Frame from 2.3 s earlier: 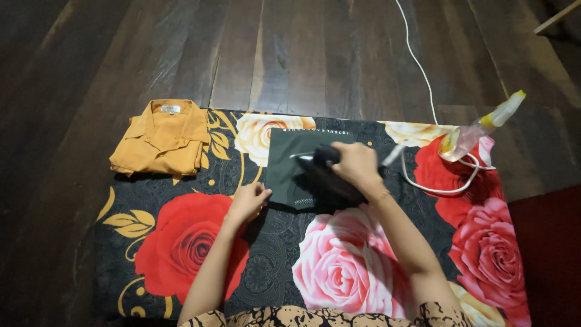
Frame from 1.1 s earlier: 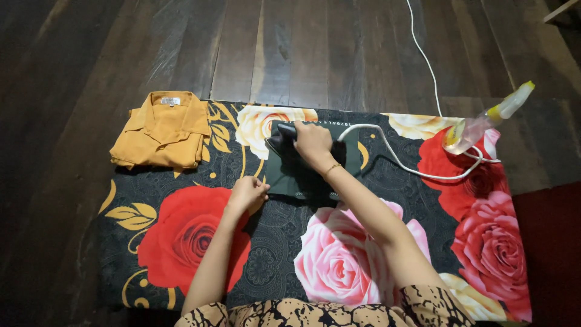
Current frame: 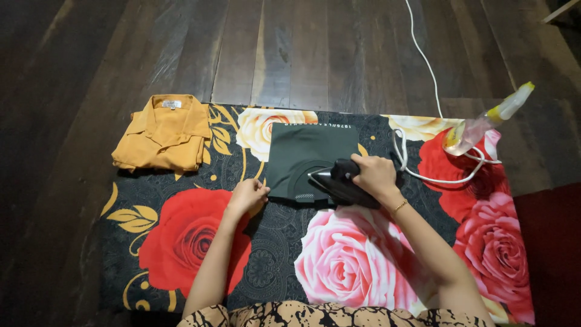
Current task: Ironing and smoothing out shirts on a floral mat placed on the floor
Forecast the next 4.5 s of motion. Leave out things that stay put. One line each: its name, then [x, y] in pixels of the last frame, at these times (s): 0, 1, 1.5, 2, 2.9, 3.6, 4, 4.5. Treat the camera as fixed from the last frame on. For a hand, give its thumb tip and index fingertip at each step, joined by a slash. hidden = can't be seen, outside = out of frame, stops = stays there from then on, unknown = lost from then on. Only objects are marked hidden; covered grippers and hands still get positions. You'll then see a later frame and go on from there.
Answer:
black clothes iron: [350, 182] [347, 167] [334, 167] [331, 167] [300, 144] [318, 157] [363, 165] [363, 165]
left hand: [268, 187]/[263, 193] [331, 285]/[317, 270] [283, 172]/[269, 151] [283, 172]/[264, 152] [275, 169]/[252, 152] [272, 169]/[252, 151] [272, 169]/[252, 151] [276, 168]/[251, 153]
right hand: [355, 172]/[354, 165] [346, 155]/[349, 146] [334, 159]/[329, 151] [330, 160]/[327, 151] [295, 128]/[296, 126] [316, 149]/[317, 144] [366, 155]/[363, 145] [363, 154]/[366, 146]

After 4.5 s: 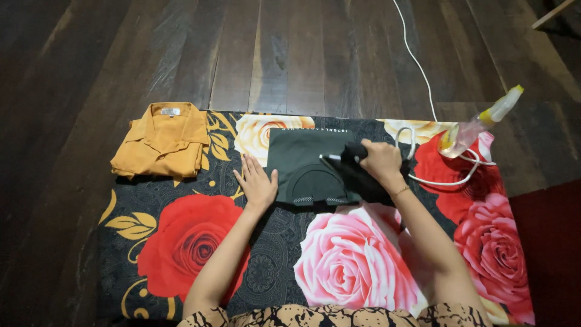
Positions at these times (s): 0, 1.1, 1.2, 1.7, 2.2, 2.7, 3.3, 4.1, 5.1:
black clothes iron: [360, 166] [353, 184] [353, 201] [349, 174] [348, 191] [345, 185] [355, 171] [439, 210] [466, 212]
right hand: [360, 155]/[362, 147] [355, 175]/[353, 167] [358, 193]/[352, 184] [350, 165]/[349, 155] [355, 186]/[352, 174] [349, 178]/[344, 170] [358, 157]/[356, 151] [458, 192]/[461, 192] [456, 225]/[466, 226]

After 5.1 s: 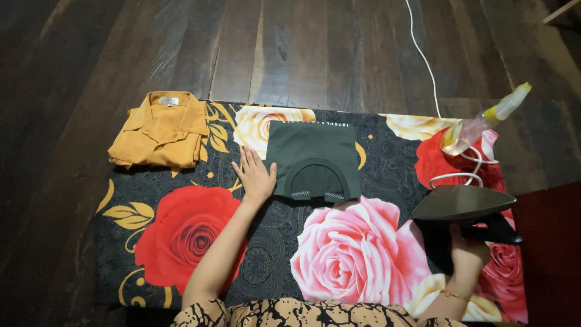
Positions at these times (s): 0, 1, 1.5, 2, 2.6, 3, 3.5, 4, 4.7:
left hand: [274, 165]/[249, 149] [294, 143]/[301, 122] [312, 146]/[302, 122] [297, 140]/[273, 122] [308, 149]/[304, 128] [297, 142]/[279, 122] [194, 135]/[153, 139] [161, 146]/[140, 164] [161, 140]/[164, 135]
right hand: [455, 223]/[464, 224] [323, 142]/[329, 124] [317, 142]/[324, 123] [337, 139]/[350, 123] [309, 150]/[311, 131] [334, 142]/[347, 125] stops

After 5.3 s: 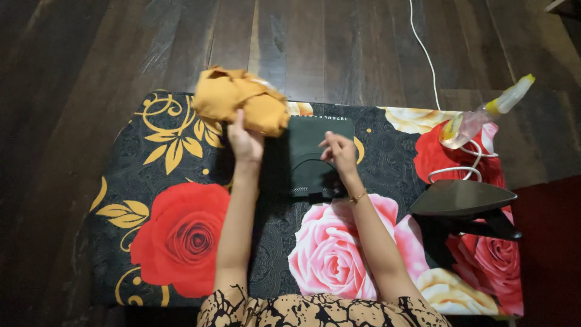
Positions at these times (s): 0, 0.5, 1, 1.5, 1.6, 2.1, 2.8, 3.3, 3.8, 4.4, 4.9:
folded dark green T-shirt: [308, 156] [308, 156] [308, 156] [305, 162] [305, 160] [258, 150] [187, 143] [180, 148] stops
mustard yellow button-up shirt: [241, 100] [332, 122] [371, 123] [377, 124] [377, 124] [374, 125] [365, 129] [355, 129] [329, 155] [326, 158] [331, 161]
left hand: [239, 109]/[239, 98] [317, 141]/[322, 130] [269, 144]/[248, 132] [282, 147]/[264, 147] [284, 147]/[268, 146] [229, 127]/[216, 109] [143, 128]/[134, 124] [240, 136]/[242, 132] [286, 156]/[284, 148] [298, 141]/[289, 121] [308, 139]/[303, 132]
right hand: [328, 133]/[322, 148] [361, 128]/[350, 122] [387, 127]/[378, 118] [398, 128]/[389, 119] [398, 128]/[389, 119] [394, 128]/[382, 117] [384, 130]/[371, 120] [382, 133]/[373, 121] [364, 141]/[387, 128] [354, 138]/[365, 122] [354, 144]/[361, 136]

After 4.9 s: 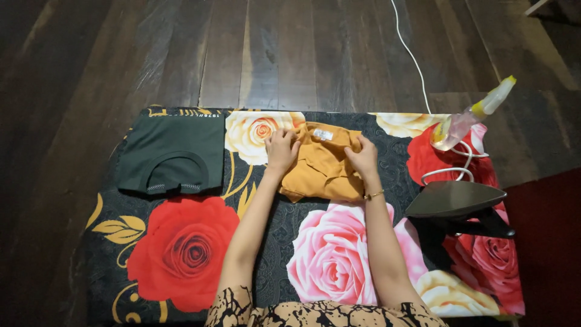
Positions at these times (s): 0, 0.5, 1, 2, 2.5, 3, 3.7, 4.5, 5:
mustard yellow button-up shirt: [323, 163] [337, 129] [321, 86] [324, 114] [337, 89] [319, 222] [310, 171] [305, 169] [305, 175]
left hand: [300, 143]/[295, 136] [306, 116]/[296, 93] [246, 42]/[242, 39] [205, 85]/[197, 71] [232, 71]/[204, 45] [232, 77]/[192, 49] [276, 151]/[255, 130] [235, 178]/[227, 179] [212, 202]/[212, 205]
right hand: [345, 146]/[352, 138] [380, 93]/[382, 91] [396, 75]/[395, 67] [440, 99]/[436, 95] [478, 76]/[452, 70] [432, 74]/[458, 70] [349, 133]/[397, 103] [342, 221]/[337, 203] [389, 216]/[387, 212]

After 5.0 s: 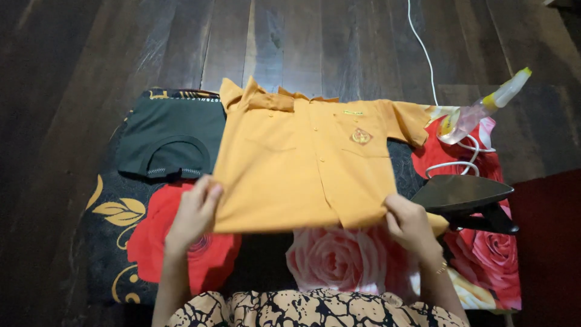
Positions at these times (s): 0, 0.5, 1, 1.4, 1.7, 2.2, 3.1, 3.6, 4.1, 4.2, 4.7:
mustard yellow button-up shirt: [310, 163] [317, 191] [319, 188] [318, 190] [317, 191] [317, 187] [319, 168] [316, 185] [314, 192] [314, 194] [318, 203]
left hand: [218, 187]/[218, 190] [227, 188]/[208, 179] [237, 108]/[221, 91] [172, 102]/[173, 101] [194, 120]/[175, 112] [254, 143]/[232, 134] [255, 98]/[258, 94] [234, 139]/[252, 133] [245, 196]/[240, 182] [244, 201]/[243, 190] [234, 178]/[221, 161]
right hand: [394, 207]/[392, 202] [366, 240]/[363, 228] [354, 237]/[353, 224] [352, 234]/[353, 221] [350, 207]/[354, 195] [360, 152]/[396, 132] [401, 119]/[400, 114] [408, 149]/[393, 133] [369, 207]/[379, 187] [379, 209]/[384, 198] [382, 215]/[394, 195]

